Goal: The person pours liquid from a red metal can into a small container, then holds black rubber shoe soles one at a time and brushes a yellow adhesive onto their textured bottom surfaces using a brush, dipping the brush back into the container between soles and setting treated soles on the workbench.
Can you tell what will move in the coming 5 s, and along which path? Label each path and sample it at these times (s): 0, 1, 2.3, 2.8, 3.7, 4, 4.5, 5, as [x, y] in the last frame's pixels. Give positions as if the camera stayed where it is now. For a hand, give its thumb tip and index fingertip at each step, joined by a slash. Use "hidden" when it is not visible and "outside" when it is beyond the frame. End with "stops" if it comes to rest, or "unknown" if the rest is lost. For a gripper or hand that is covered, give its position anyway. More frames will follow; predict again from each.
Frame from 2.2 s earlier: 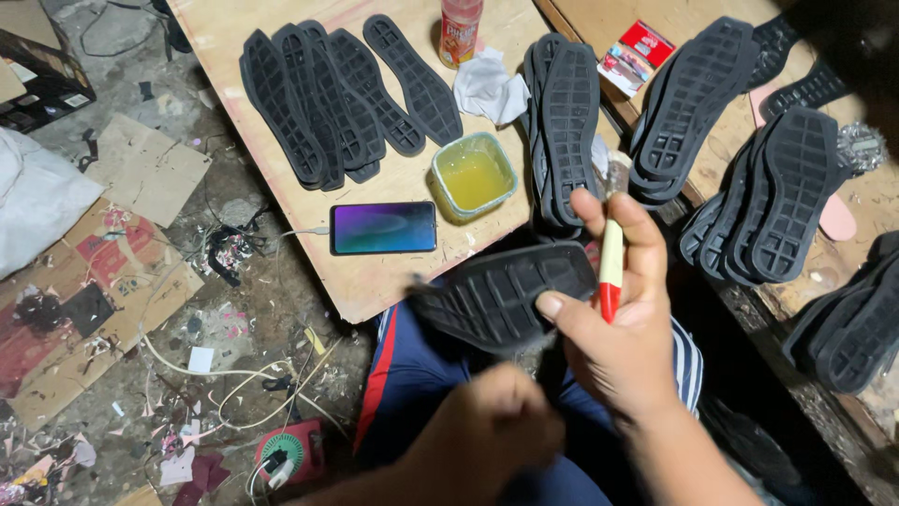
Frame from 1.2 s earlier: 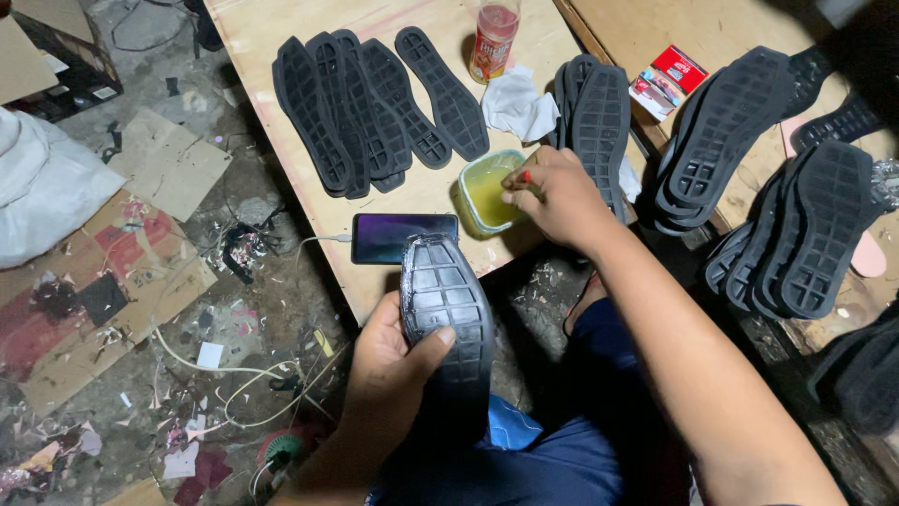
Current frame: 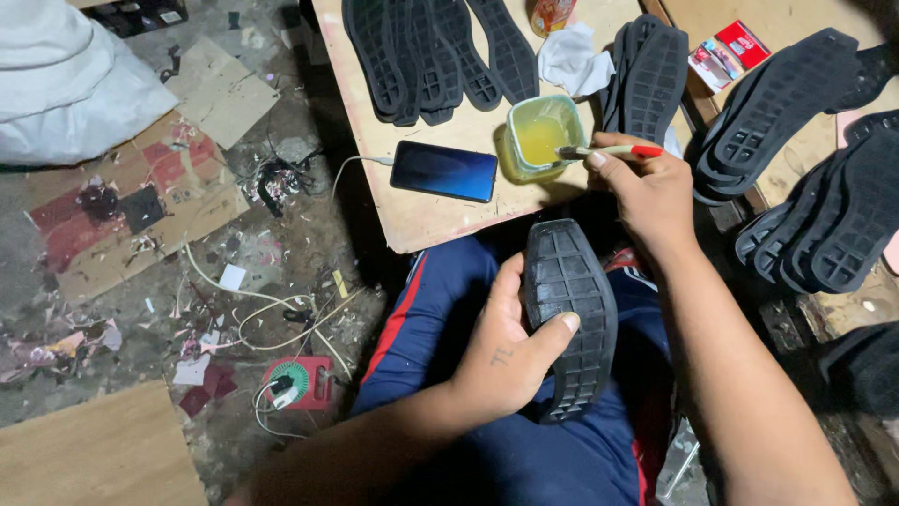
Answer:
black rubber shoe sole: [573, 316] [546, 330] [517, 256] [532, 248] [536, 246] [523, 244] [521, 244] [471, 266]
cream brush with red tip: [608, 150] [618, 141] [632, 172] [657, 167] [640, 198] [637, 211] [616, 212] [594, 121]
left hand: [570, 321]/[554, 256] [539, 331]/[518, 266] [513, 239]/[513, 183] [531, 235]/[537, 170] [534, 238]/[538, 169] [525, 231]/[528, 166] [517, 230]/[524, 168] [467, 225]/[494, 206]
right hand: [597, 157]/[599, 140] [608, 137]/[604, 119] [632, 164]/[622, 162] [625, 169]/[636, 153] [609, 196]/[617, 180] [604, 210]/[609, 194] [588, 218]/[593, 201] [576, 126]/[583, 113]

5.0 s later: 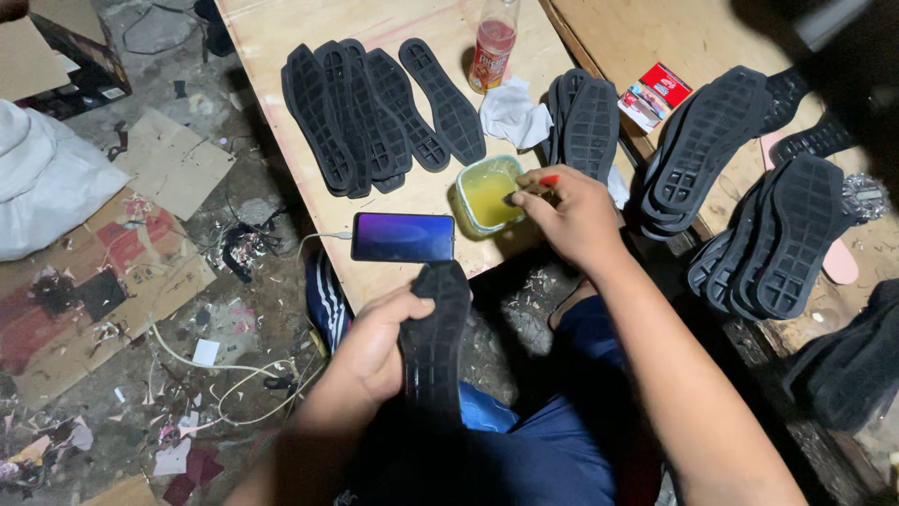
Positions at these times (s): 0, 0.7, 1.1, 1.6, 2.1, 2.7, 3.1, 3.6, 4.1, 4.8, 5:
black rubber shoe sole: [435, 344] [422, 321] [474, 315] [497, 314] [491, 309] [475, 311] [458, 327] [442, 318] [461, 289] [469, 290] [462, 280]
cream brush with red tip: [534, 188] [545, 198] [583, 225] [609, 259] [594, 316] [563, 358] [545, 207] [526, 184] [582, 261] [570, 305] [549, 346]
left hand: [427, 305]/[451, 279] [426, 346]/[434, 287] [472, 348]/[484, 268] [497, 353]/[508, 268] [493, 341]/[495, 257] [481, 342]/[477, 263] [466, 382]/[467, 296] [456, 373]/[452, 298] [470, 350]/[470, 276] [478, 355]/[478, 285] [477, 344]/[476, 283]
right hand: [518, 195]/[523, 181] [530, 207]/[533, 193] [585, 211]/[574, 215] [575, 274]/[582, 254] [555, 326]/[565, 307] [553, 351]/[545, 331] [534, 215]/[538, 202] [518, 195]/[518, 182] [573, 264]/[566, 251] [537, 321]/[547, 301] [541, 350]/[538, 328]

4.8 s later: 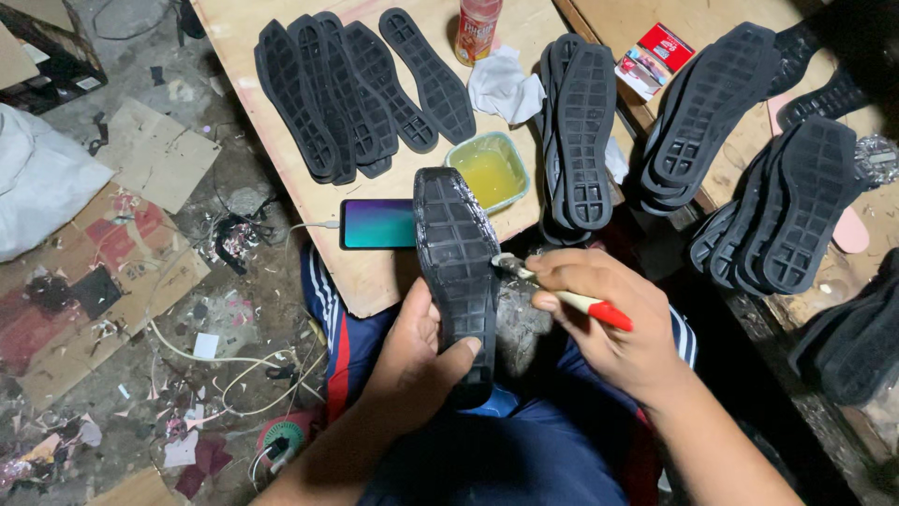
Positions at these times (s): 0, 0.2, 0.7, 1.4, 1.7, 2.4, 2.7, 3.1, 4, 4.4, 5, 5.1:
black rubber shoe sole: [459, 278] [452, 268] [461, 266] [458, 262] [458, 260] [453, 255] [455, 255] [448, 267] [413, 224] [397, 238] [248, 245] [259, 270]
cream brush with red tip: [565, 292] [544, 335] [587, 316] [610, 328] [584, 334] [572, 372] [561, 343] [591, 330] [573, 380] [538, 339] [553, 196] [529, 171]
left hand: [471, 346]/[469, 272] [470, 334]/[467, 270] [483, 342]/[479, 265] [483, 337]/[471, 253] [483, 348]/[475, 252] [474, 338]/[467, 244] [473, 334]/[464, 236] [464, 320]/[440, 225] [444, 292]/[399, 197] [415, 316]/[373, 204] [74, 284]/[233, 154] [76, 291]/[239, 158]
right hand: [530, 310]/[539, 289] [536, 339]/[532, 317] [559, 327]/[568, 307] [562, 336]/[570, 321] [555, 342]/[562, 327] [536, 365]/[539, 351] [528, 342]/[533, 327] [547, 331]/[555, 312] [536, 376]/[529, 362] [515, 361]/[474, 318] [530, 211]/[523, 190] [513, 183]/[515, 164]

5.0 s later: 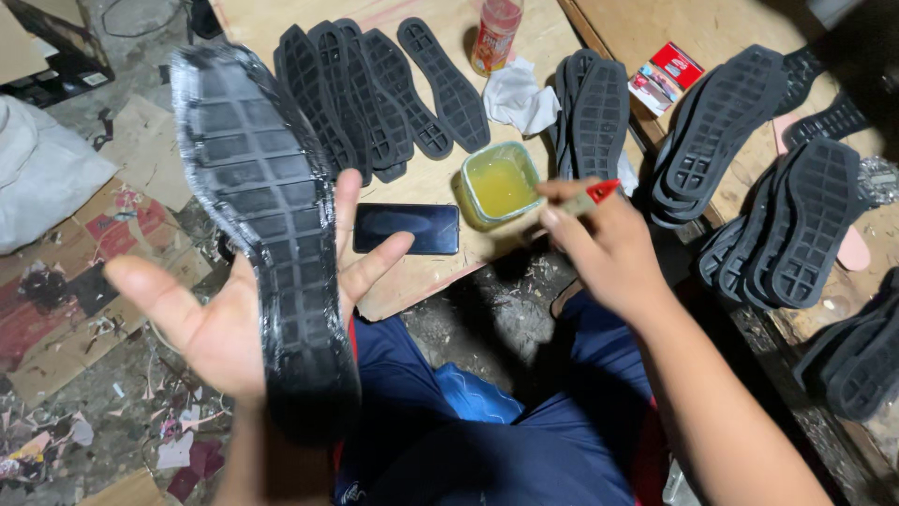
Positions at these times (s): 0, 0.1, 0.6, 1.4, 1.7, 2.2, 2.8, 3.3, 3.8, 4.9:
black rubber shoe sole: [281, 246] [291, 270] [358, 315] [468, 318] [478, 321] [484, 312] [420, 341] [415, 326] [496, 317] [502, 349]
cream brush with red tip: [573, 207] [548, 181] [533, 181] [540, 319] [580, 253] [549, 319] [517, 176] [552, 202] [601, 296] [600, 269]
left hand: [110, 280]/[273, 155] [110, 286]/[278, 160] [238, 282]/[360, 208] [410, 264]/[505, 268] [425, 269]/[512, 268] [434, 239]/[523, 245] [340, 275]/[432, 251] [333, 265]/[435, 239] [427, 242]/[537, 251] [456, 281]/[554, 288]
right hand: [550, 221]/[543, 199] [532, 193]/[534, 174] [522, 191]/[525, 176] [513, 307]/[515, 288] [550, 258]/[551, 242] [534, 311]/[536, 297] [505, 191]/[502, 171] [548, 206]/[549, 191] [560, 318]/[564, 298] [566, 284]/[572, 269]

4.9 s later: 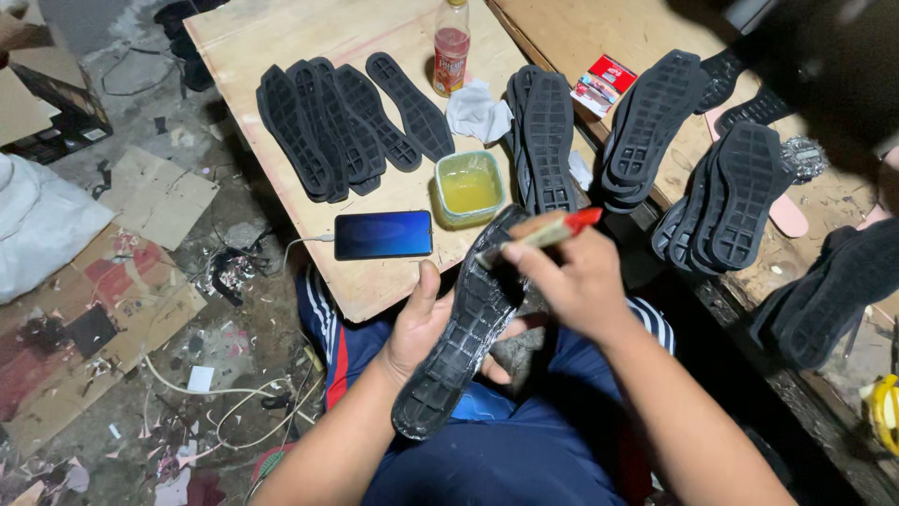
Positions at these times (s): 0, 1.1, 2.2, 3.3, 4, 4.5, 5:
black rubber shoe sole: [468, 320] [379, 288] [453, 256] [464, 239] [437, 217] [462, 253] [479, 303]
cream brush with red tip: [542, 235] [485, 163] [509, 322] [507, 329] [509, 374] [577, 277] [635, 211]
left hand: [421, 261]/[510, 263] [289, 261]/[387, 226] [392, 233]/[468, 215] [394, 217]/[472, 198] [366, 199]/[450, 173] [393, 246]/[484, 223] [407, 310]/[504, 285]
right hand: [515, 251]/[518, 238] [472, 180]/[478, 168] [479, 326]/[479, 311] [466, 338]/[462, 313] [474, 380]/[475, 356] [530, 295]/[535, 273] [598, 223]/[603, 206]

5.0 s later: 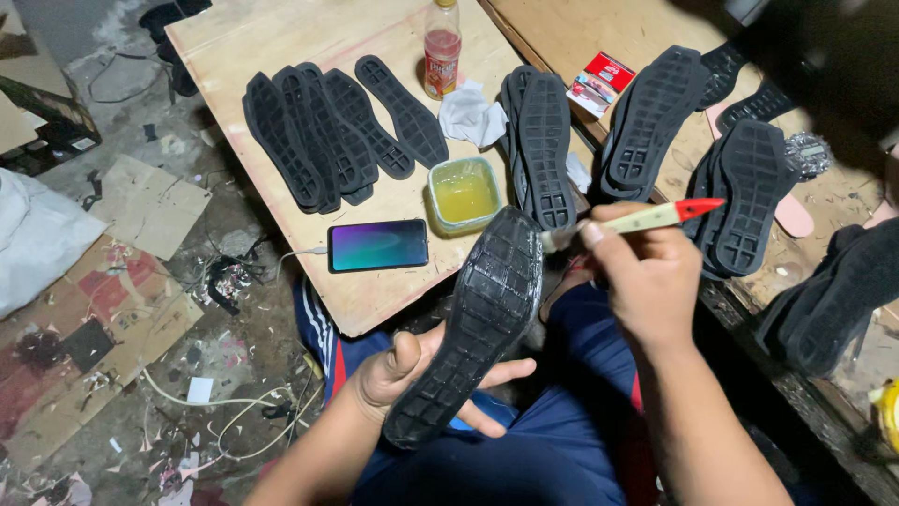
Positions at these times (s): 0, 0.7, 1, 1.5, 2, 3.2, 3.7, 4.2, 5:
black rubber shoe sole: [475, 323] [477, 329] [461, 316] [486, 328] [491, 321] [665, 25] [703, 39] [751, 21] hidden
cream brush with red tip: [635, 224] [666, 237] [651, 253] [659, 293] [635, 374] [552, 299] hidden hidden [803, 463]
left hand: [399, 336]/[501, 302] [394, 353]/[495, 309] [402, 320]/[479, 265] [434, 326]/[504, 272] [448, 300]/[502, 258] outside/[701, 0] [771, 1]/[721, 7] [726, 25]/[707, 30] [424, 425]/[428, 424]
right hand: [596, 236]/[602, 218] [658, 236]/[641, 231] [640, 254]/[626, 239] [625, 293]/[618, 268] [596, 358]/[600, 337] [536, 279]/[531, 282] unknown

